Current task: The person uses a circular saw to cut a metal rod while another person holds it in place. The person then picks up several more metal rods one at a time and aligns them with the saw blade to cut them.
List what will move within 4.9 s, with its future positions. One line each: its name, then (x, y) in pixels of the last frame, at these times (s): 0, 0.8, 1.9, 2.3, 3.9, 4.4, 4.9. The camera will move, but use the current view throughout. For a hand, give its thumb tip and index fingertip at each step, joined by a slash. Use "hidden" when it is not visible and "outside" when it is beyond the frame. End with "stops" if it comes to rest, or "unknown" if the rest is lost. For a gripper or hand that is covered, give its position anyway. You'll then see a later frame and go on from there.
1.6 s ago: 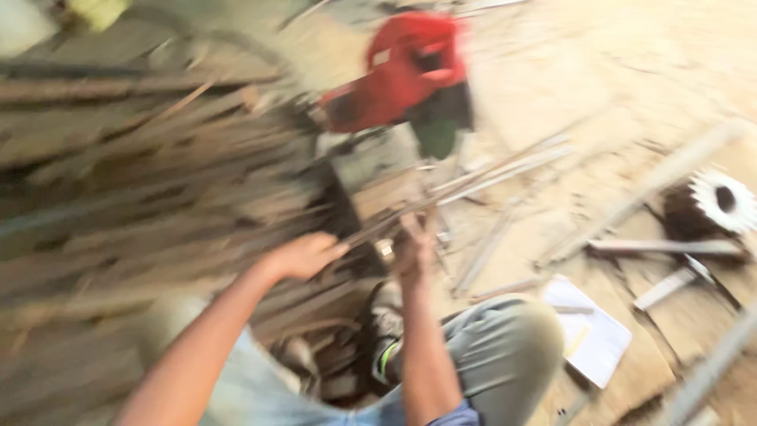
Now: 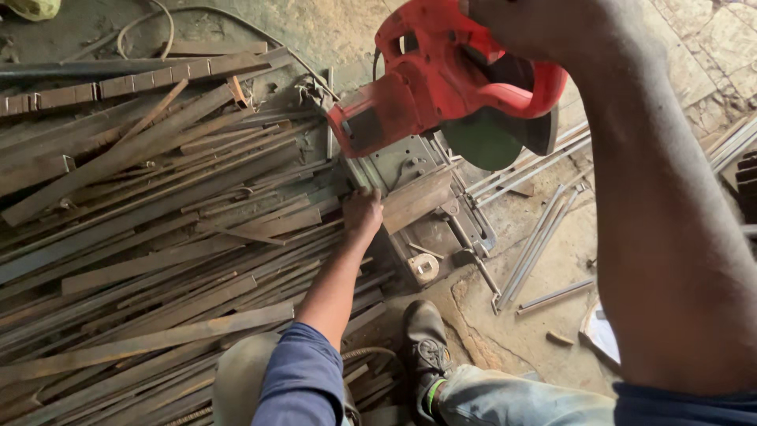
red chop saw: hidden (451, 125) (402, 131) (404, 131) hidden (420, 103) (420, 103)
bunch of long metal rods: (520, 169) (561, 137) (518, 111) (517, 109) (542, 147) stops
short cut metal rod pieces: hidden hidden hidden hidden (460, 198) (534, 244) (545, 275)
left hand: (383, 204)/(376, 194) (393, 185)/(383, 172) (359, 177)/(355, 167) (359, 174)/(350, 165) (447, 219)/(440, 227) (519, 258)/(507, 259) (592, 307)/(573, 293)

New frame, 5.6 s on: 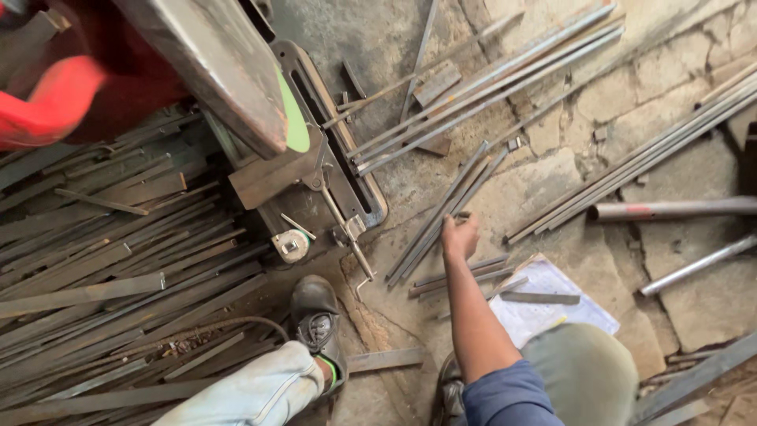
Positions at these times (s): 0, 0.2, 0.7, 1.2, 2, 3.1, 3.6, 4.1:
red chop saw: (142, 65) (142, 65) (142, 65) (179, 67) (168, 60) (171, 63) (170, 69) (175, 69)
medium-length square metal rod: (455, 215) (455, 215) (441, 242) (443, 258) (380, 295) (432, 226) (378, 218) (352, 215)
left hand: (268, 276)/(255, 268) (256, 269)/(241, 261) outside outside/(41, 13) outside/(33, 13) outside/(16, 12) outside/(23, 18) outside/(29, 17)
right hand: (448, 218)/(461, 218) (445, 218)/(453, 221) (445, 220)/(453, 221) (440, 231)/(452, 230) (374, 218)/(355, 219) (444, 174)/(432, 170) (389, 194)/(378, 199) (366, 204)/(360, 186)

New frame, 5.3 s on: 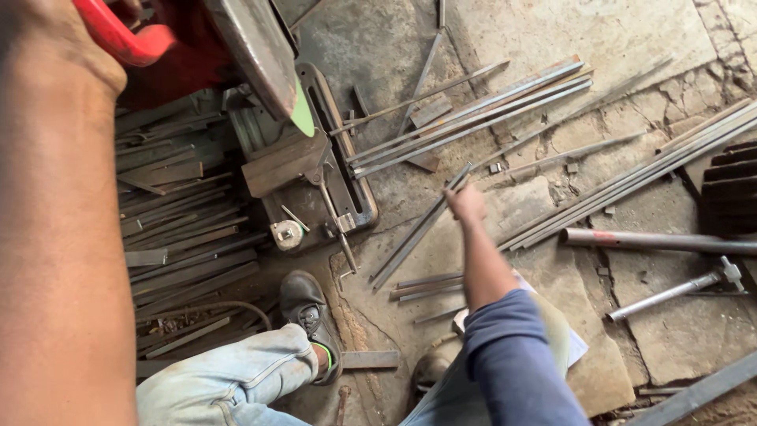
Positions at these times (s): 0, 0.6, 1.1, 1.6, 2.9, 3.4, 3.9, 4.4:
red chop saw: (201, 47) (220, 56) (210, 51) (213, 49) (221, 53) (220, 45) (219, 54) (217, 52)
medium-length square metal rod: (428, 221) (426, 185) (413, 85) (409, 96) (463, 89) (367, 212) (414, 149) (427, 97)
left hand: outside/(102, 1) outside outside outside outside outside outside outside
right hand: (442, 193)/(455, 204) (436, 165)/(425, 165) (365, 113)/(361, 108) (372, 113)/(367, 111) (492, 85)/(501, 76) (372, 193)/(360, 188) (396, 143)/(386, 137) (399, 110)/(377, 115)

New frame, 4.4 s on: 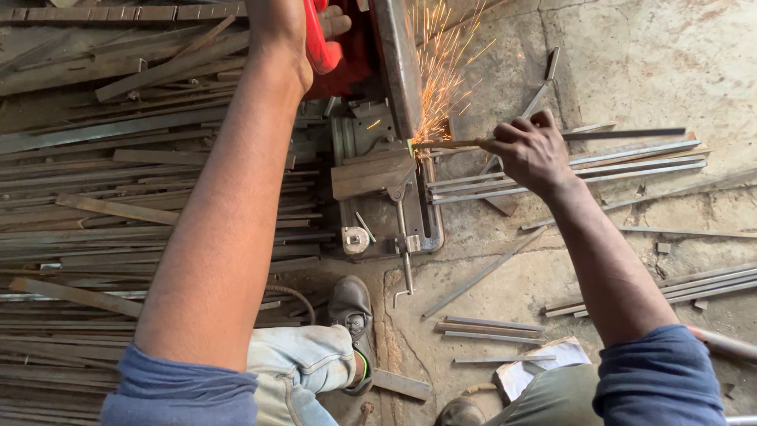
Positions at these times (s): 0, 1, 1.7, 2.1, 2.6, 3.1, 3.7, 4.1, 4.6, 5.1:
red chop saw: (361, 53) (364, 53) (364, 50) (350, 43) (340, 51) (349, 49) (356, 51) (349, 46) (355, 49) (357, 48)
medium-length square metal rod: (550, 138) (448, 227) (493, 199) (557, 162) (643, 235) stops
medium-length square metal rod: (484, 272) (484, 272) (484, 272) (484, 272) (484, 272) (484, 253) (421, 188) (481, 177) (526, 107) (492, 204)
right hand: (500, 142)/(477, 142) (438, 185)/(422, 189) (451, 172)/(454, 160) (481, 194)/(473, 191) (554, 240)/(554, 233) (510, 227)/(502, 227) (418, 193)/(422, 175) (444, 164)/(440, 149) (455, 133)/(440, 134) (498, 175)/(490, 186)

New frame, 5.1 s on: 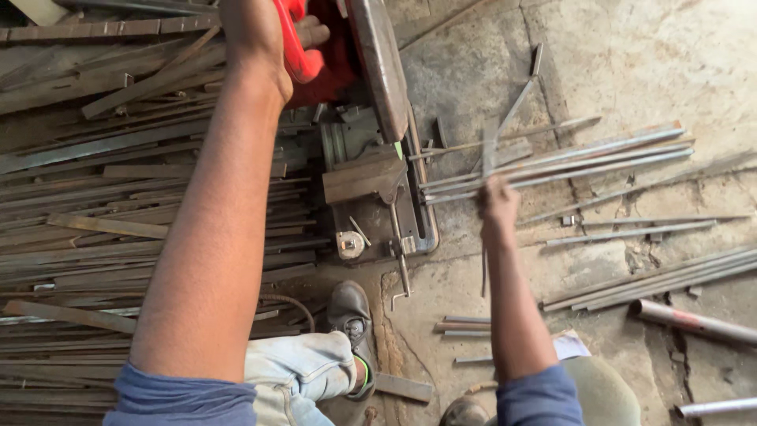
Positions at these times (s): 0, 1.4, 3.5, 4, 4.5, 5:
red chop saw: (345, 57) (344, 60) hidden hidden (342, 77) (343, 72)
medium-length square metal rod: (487, 204) (509, 121) (638, 270) stops
short square metal rod: (475, 319) (475, 319) (475, 319) (487, 319) (438, 221) (421, 191)
left hand: outside outside/(290, 2) unknown
right hand: (492, 173)/(485, 185) (445, 144)/(444, 139) (498, 284)/(495, 279) (475, 315)/(468, 310) (452, 211)/(444, 206) (421, 191)/(423, 176)

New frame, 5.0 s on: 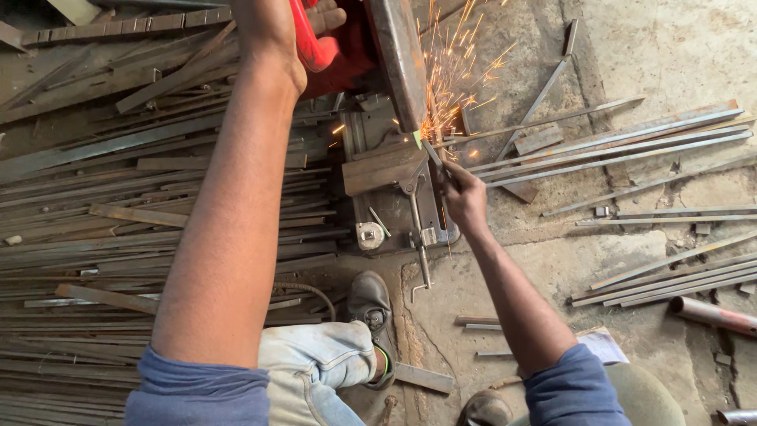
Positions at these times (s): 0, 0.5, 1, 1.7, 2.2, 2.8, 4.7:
short square metal rod: (444, 172) (477, 127) (538, 113) (441, 179) (441, 169) (479, 125) (604, 231)
short square metal rod: (485, 321) (485, 321) (485, 321) (485, 321) (485, 321) (485, 321) (481, 154)
right hand: (441, 176)/(442, 160) (459, 137)/(452, 132) (530, 142)/(534, 126) (439, 183)/(435, 174) (449, 177)/(441, 169) (459, 131)/(454, 127) (479, 164)/(478, 154)

